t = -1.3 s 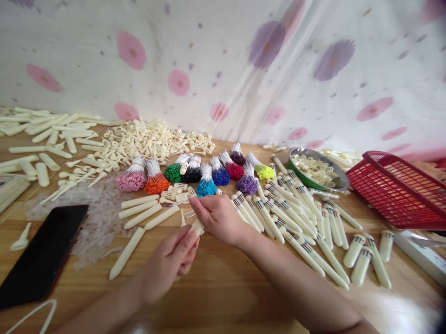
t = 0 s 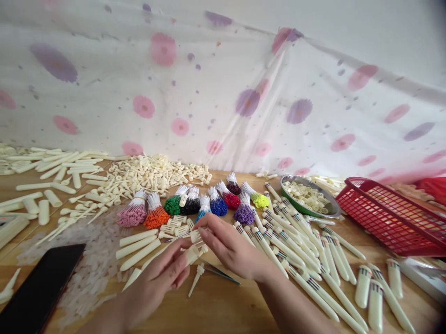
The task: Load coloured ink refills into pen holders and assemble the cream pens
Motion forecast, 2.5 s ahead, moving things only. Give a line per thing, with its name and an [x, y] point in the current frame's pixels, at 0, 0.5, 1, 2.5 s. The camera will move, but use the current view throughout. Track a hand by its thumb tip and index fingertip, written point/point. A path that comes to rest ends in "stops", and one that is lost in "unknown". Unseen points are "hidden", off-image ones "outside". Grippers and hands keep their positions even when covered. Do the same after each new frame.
slotted cream pen top: [196, 237] [210, 245] [207, 248] [207, 251]
left hand: [188, 253]/[194, 254] [187, 253]/[201, 235] [186, 255]/[197, 239] [190, 257]/[199, 243]
right hand: [202, 232]/[198, 236] [211, 251]/[203, 240] [205, 257]/[201, 244] [208, 237]/[212, 259]

